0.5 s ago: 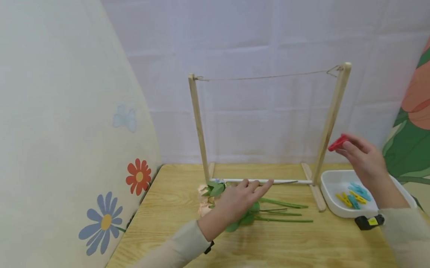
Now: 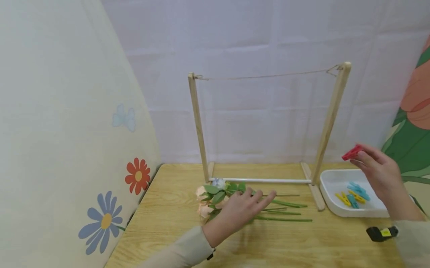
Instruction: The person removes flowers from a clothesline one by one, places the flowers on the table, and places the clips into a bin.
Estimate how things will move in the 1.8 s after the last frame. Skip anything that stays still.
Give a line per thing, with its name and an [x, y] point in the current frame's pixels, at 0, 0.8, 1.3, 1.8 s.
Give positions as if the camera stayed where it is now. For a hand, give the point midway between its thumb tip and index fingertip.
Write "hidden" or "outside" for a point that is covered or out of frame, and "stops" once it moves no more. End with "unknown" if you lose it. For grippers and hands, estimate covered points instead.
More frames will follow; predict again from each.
red clothespin: [351, 153] [362, 168] [358, 175] [337, 188]
left hand: [250, 196] [251, 203] stops
right hand: [341, 148] [347, 161] [339, 167] [337, 166]

